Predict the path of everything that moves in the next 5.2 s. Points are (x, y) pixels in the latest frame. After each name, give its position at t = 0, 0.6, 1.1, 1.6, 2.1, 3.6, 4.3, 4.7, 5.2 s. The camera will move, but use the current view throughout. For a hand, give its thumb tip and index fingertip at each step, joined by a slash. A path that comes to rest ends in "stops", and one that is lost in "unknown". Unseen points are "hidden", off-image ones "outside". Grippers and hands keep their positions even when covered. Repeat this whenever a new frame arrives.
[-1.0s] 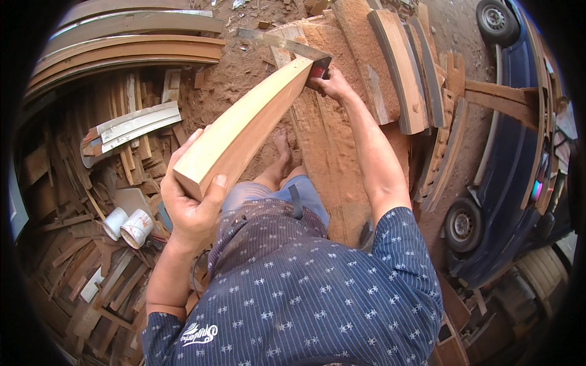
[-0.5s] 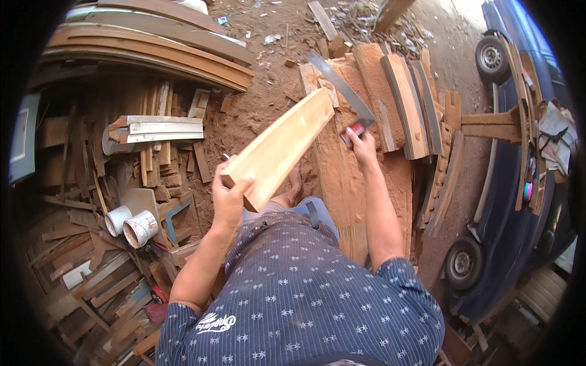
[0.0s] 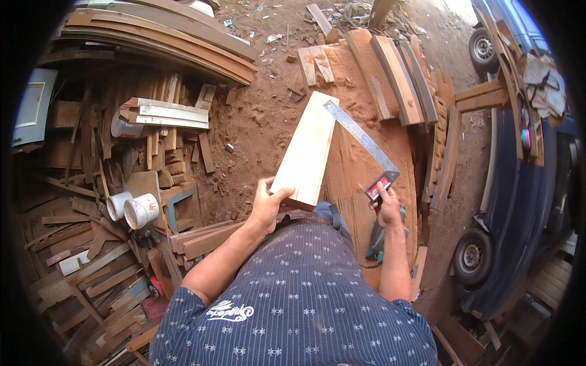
pale wooden plank: (307, 149) (321, 192) (321, 196) (321, 202) (349, 255) (346, 244) (343, 244) (337, 243) (337, 247)
metal try square with red handle: (373, 149) (366, 228) (364, 226) (367, 220) (354, 226) (342, 172) (340, 170) (340, 151) (341, 148)
left hand: (292, 189)/(278, 177) (311, 238)/(296, 221) (309, 237)/(296, 220) (308, 241)/(294, 223) (348, 278)/(325, 261) (352, 264)/(330, 245) (344, 267)/(323, 249) (334, 269)/(314, 250) (345, 270)/(321, 249)
right hand: (380, 183)/(378, 187) (388, 245)/(384, 247) (383, 241)/(380, 243) (385, 236)/(380, 237) (354, 263)/(349, 255) (350, 200)/(348, 197) (351, 196)/(348, 191) (349, 173)/(349, 171) (350, 171)/(350, 169)

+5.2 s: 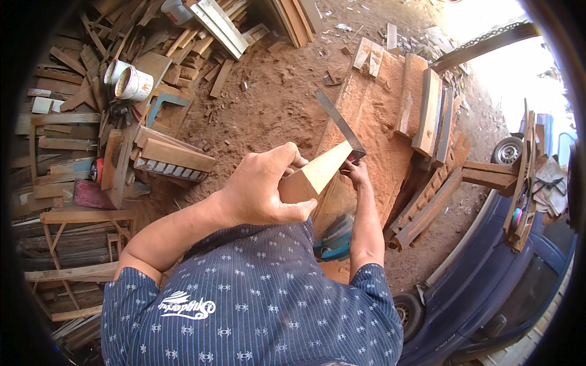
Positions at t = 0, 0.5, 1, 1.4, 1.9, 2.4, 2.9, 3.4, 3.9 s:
pale wooden plank: (319, 171) (334, 179) (341, 190) (338, 185) (317, 183) (363, 116) (344, 119) (345, 144) (341, 138)
metal try square with red handle: (348, 133) (342, 138) (346, 152) (342, 143) (392, 167) stops
left hand: (312, 203)/(298, 166) (339, 212)/(318, 174) (358, 215)/(332, 173) (346, 209)/(324, 169) (281, 222)/(318, 199) (325, 152)/(319, 154) (310, 137)/(327, 149) (316, 167)/(316, 176) (313, 149)/(314, 161)
right hand: (343, 158)/(343, 158) (342, 173)/(341, 174) (348, 211)/(346, 197) (347, 199)/(346, 187) (331, 182)/(351, 161) (358, 127)/(370, 134) (286, 158)/(336, 139) (325, 183)/(319, 181) (326, 181)/(323, 187)

